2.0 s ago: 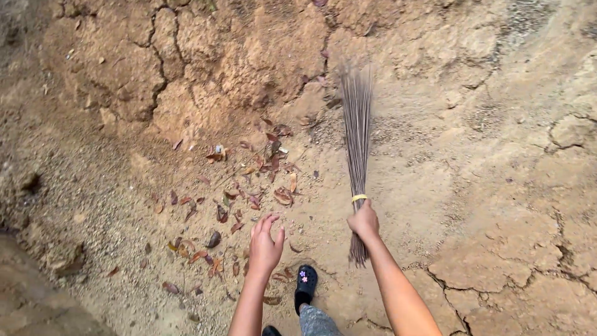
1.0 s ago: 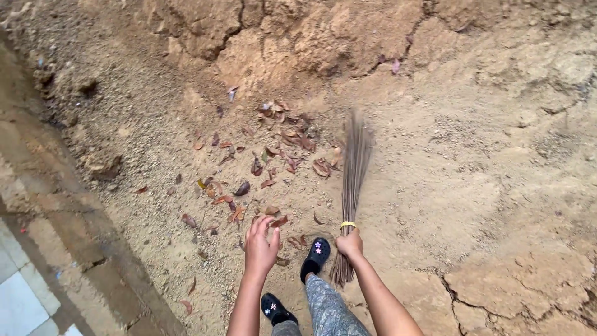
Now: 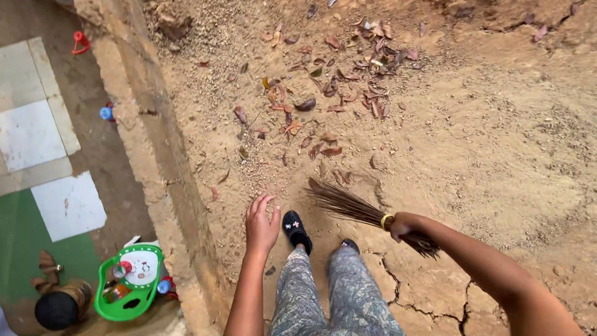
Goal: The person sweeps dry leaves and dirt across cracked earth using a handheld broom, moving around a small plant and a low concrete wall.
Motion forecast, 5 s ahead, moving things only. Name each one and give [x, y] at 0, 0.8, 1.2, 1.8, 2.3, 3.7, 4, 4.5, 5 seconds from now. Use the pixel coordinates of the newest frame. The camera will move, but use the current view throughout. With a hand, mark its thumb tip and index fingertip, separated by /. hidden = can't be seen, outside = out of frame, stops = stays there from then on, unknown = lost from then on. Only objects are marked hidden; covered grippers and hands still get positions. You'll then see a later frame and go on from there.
stick broom with yellow band: [368, 215] [375, 175] [357, 170] [318, 155] [239, 214] [266, 110] [289, 105] [291, 25] [374, 97]
left hand: [277, 209]/[271, 198] [281, 237]/[274, 227] [267, 248]/[260, 239] [212, 264]/[205, 258] [195, 271]/[189, 265] [201, 149]/[196, 145] [191, 125]/[186, 119] [219, 103]/[231, 111] [251, 94]/[267, 100]
right hand: [395, 240]/[394, 235] [397, 219]/[400, 202] [383, 205]/[380, 197] [337, 190]/[342, 179] [263, 234]/[269, 230] [290, 137]/[290, 127] [306, 133]/[310, 126] [257, 84]/[269, 77] [279, 90]/[294, 93]

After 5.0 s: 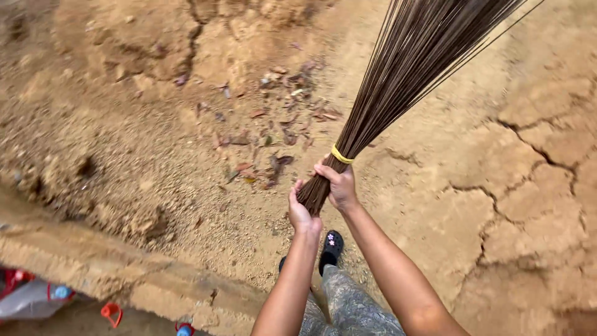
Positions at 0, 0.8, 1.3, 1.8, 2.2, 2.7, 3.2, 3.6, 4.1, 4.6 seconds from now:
stick broom with yellow band: [373, 107] [387, 210] [373, 189] [366, 154] [272, 163] [274, 180] [309, 197] [243, 196] [220, 199] [261, 183]
left hand: [290, 190]/[301, 181] [326, 215]/[325, 213] [301, 200]/[300, 195] [283, 202]/[278, 196] [235, 200]/[232, 194] [201, 182]/[199, 176] [209, 179]/[208, 174] [202, 179]/[201, 173] [187, 182]/[186, 177] [192, 186]/[190, 180]
right hand: [318, 167]/[326, 158] [368, 238]/[371, 238] [361, 222]/[365, 220] [358, 190]/[369, 185] [283, 193]/[285, 191] [270, 207]/[278, 206] [285, 223]/[284, 224] [241, 235]/[251, 226] [227, 232]/[231, 230] [258, 213]/[261, 213]

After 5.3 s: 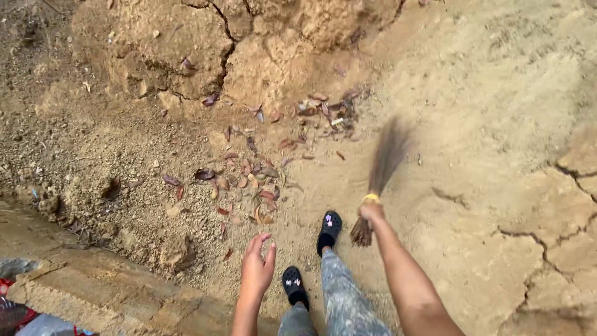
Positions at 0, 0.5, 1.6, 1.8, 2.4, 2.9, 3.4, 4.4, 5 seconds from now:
stick broom with yellow band: [378, 181] [364, 162] [355, 124] [405, 84] [437, 9] [404, 30] outside outside outside
left hand: [273, 247]/[269, 237] [300, 198]/[294, 189] [324, 149]/[318, 142] [336, 127]/[331, 119] [338, 52]/[334, 46] [353, 15]/[349, 8] outside outside outside
right hand: [360, 209]/[365, 204] [372, 205]/[381, 192] [377, 158]/[380, 146] [411, 129]/[415, 118] [426, 50]/[432, 44] [413, 78]/[418, 69] outside outside outside

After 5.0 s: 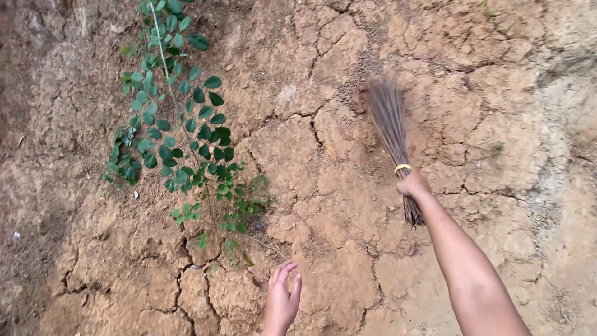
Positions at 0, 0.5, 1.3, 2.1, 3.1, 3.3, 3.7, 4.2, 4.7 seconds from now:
stick broom with yellow band: [396, 149] [334, 260] [293, 334] outside [246, 295] [261, 294] outside outside outside
left hand: [298, 276]/[295, 265] [274, 277]/[271, 268] outside outside outside outside outside outside outside
right hand: [400, 185]/[408, 174] [368, 321]/[369, 292] outside outside outside/[276, 321] outside/[284, 312] outside outside outside

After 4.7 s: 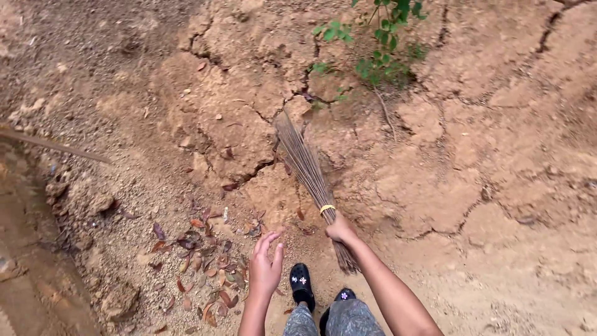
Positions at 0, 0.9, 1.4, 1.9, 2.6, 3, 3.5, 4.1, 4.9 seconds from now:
stick broom with yellow band: [316, 189] [343, 228] [294, 242] [279, 229] [277, 283] [271, 306] outside [205, 298] outside
left hand: [280, 245]/[277, 235] [273, 302]/[266, 294] outside outside outside outside outside outside outside
right hand: [329, 230]/[335, 217] [376, 236]/[376, 232] [333, 262]/[321, 240] [309, 243]/[311, 235] [312, 296]/[306, 282] [297, 302]/[300, 294] outside/[278, 327] [241, 308]/[240, 298] outside

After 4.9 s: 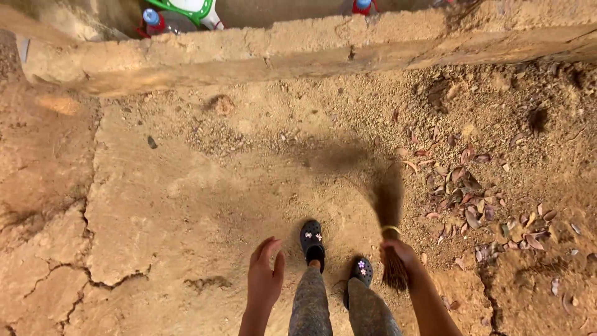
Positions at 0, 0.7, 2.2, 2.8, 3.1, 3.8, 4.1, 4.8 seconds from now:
stick broom with yellow band: [390, 215] [403, 180] [449, 131] [430, 113] [458, 138] [542, 135] outside outside
left hand: [281, 251]/[278, 240] [322, 183]/[320, 174] [426, 62]/[425, 57] [422, 55]/[420, 52] [420, 51]/[420, 47] [428, 82]/[413, 94] [524, 58]/[519, 75] outside
right hand: [384, 243]/[382, 247] [397, 209]/[396, 213] [407, 135]/[407, 134] [403, 133]/[399, 133] [415, 134]/[412, 133] [468, 114]/[470, 122] [594, 84]/[591, 94] outside

